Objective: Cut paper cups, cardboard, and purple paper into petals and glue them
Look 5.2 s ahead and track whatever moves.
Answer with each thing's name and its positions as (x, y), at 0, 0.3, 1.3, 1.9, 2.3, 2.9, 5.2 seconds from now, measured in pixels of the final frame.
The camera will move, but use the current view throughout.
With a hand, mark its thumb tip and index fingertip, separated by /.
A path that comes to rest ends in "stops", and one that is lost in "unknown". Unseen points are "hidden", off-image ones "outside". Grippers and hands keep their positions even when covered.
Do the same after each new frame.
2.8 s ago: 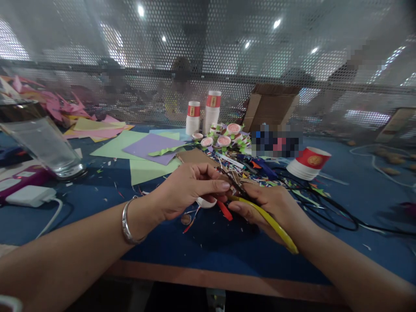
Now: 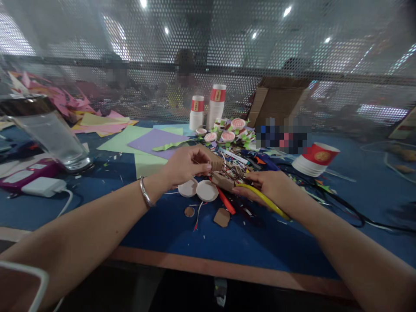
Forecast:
scissors with red and yellow handles: (254, 189) (255, 187) (252, 189) (263, 197) stops
small rounded cardboard piece: (222, 218) (222, 218) (222, 218) (222, 218) (219, 218) (215, 207) hidden
white paper cup bottom: (207, 191) (207, 191) (206, 185) (198, 165) (201, 169) (201, 174) hidden
purple paper sheet: (158, 143) (158, 143) (158, 143) (158, 143) (158, 143) (158, 143) (208, 173)
left hand: (212, 166)/(208, 163) (213, 167)/(211, 162) (206, 197)/(211, 183) (199, 179)/(201, 158) (202, 181)/(206, 161) (199, 179)/(208, 164) unknown
right hand: (232, 187)/(247, 194) (237, 185)/(248, 191) (248, 190)/(249, 185) (225, 229)/(223, 210) (229, 221)/(226, 215) (218, 210)/(223, 207) (261, 208)/(249, 204)

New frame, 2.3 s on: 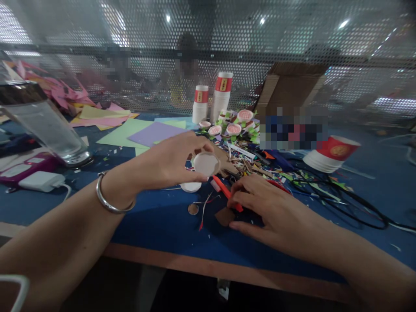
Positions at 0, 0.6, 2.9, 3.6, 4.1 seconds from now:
small rounded cardboard piece: (225, 217) (220, 205) hidden hidden hidden
purple paper sheet: (157, 134) (157, 134) (215, 169) (225, 200) (228, 211)
right hand: (235, 220)/(232, 213) (224, 209)/(229, 205) (272, 208)/(259, 203) (282, 244)/(267, 232) (286, 269)/(275, 257)

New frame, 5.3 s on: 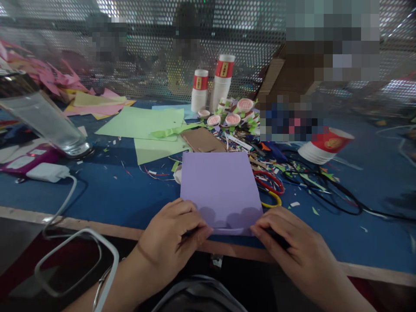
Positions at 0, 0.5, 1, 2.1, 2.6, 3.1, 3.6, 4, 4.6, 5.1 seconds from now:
purple paper sheet: (220, 191) (215, 194) (220, 194) (221, 200) (226, 203) (226, 198) stops
left hand: (209, 224)/(206, 238) (223, 247)/(224, 244) (199, 240)/(222, 234) (188, 251)/(211, 242) (195, 255)/(206, 243) (205, 240)/(207, 249) (201, 229)/(193, 241) (207, 227)/(205, 242) (213, 236)/(212, 247) (229, 239)/(221, 250)
right hand: (258, 226)/(258, 234) (266, 228)/(257, 226) (267, 223)/(259, 220) (247, 255)/(238, 241) (260, 255)/(252, 248) (262, 245)/(257, 242) (256, 230)/(260, 232) (256, 230)/(260, 238) (254, 240)/(257, 244) (246, 236)/(248, 248)

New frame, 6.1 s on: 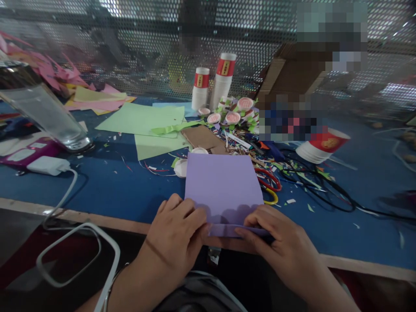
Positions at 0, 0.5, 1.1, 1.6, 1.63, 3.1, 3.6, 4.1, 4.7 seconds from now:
left hand: (206, 222)/(199, 234) (201, 224)/(195, 234) (202, 224)/(192, 232) (202, 223)/(190, 232) (202, 223)/(190, 232) (210, 240)/(229, 232) (211, 242)/(226, 232) (216, 268)/(232, 240) (183, 265)/(200, 236)
right hand: (239, 224)/(248, 235) (240, 225)/(248, 234) (248, 226)/(255, 230) (262, 227)/(266, 227) (263, 227)/(267, 227) (244, 254)/(237, 236) (250, 251)/(248, 232) (246, 249)/(244, 231) (245, 250)/(244, 232)

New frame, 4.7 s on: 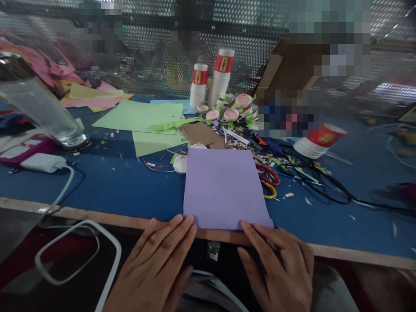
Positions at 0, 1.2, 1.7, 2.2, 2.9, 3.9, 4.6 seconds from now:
scissors with red and yellow handles: (265, 179) (265, 179) (265, 179) (260, 177) (255, 175) (260, 159) (254, 173)
purple paper sheet: (224, 186) (224, 186) (229, 185) (231, 123) (192, 81) (168, 86) (148, 93)
left hand: (184, 259)/(200, 230) (190, 258)/(208, 228) (189, 260)/(207, 230) (201, 196)/(201, 172) (223, 98)/(213, 113) (212, 105)/(206, 128) (200, 103)/(199, 134)
right hand: (245, 243)/(244, 225) (276, 237)/(268, 226) (276, 221)/(274, 208) unknown

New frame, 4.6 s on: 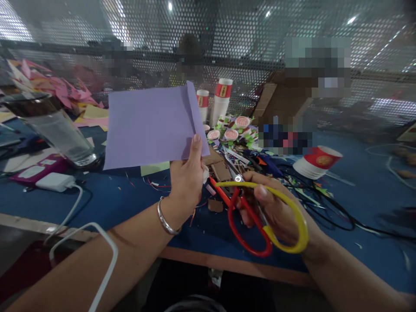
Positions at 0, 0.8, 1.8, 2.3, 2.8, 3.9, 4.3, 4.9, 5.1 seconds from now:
scissors with red and yellow handles: (252, 201) (257, 183) (257, 203) (251, 207) (254, 200) (258, 196) (258, 196) (254, 194) (258, 194)
purple paper sheet: (156, 127) (174, 130) (186, 133) (182, 135) (186, 131) (175, 135) (176, 135) (188, 137) (192, 139)
left hand: (201, 134)/(201, 161) (212, 142)/(213, 169) (218, 139)/(212, 155) (215, 141)/(213, 160) (240, 154)/(231, 167) (247, 158)/(246, 176) (251, 157)/(246, 174) (251, 157)/(244, 176) (250, 160)/(246, 181)
right hand: (251, 185)/(241, 192) (246, 173)/(234, 177) (255, 184)/(231, 206) (250, 190)/(229, 218) (256, 180)/(230, 206) (263, 170)/(232, 205) (264, 169)/(233, 207) (275, 166)/(222, 191) (274, 165)/(222, 187)

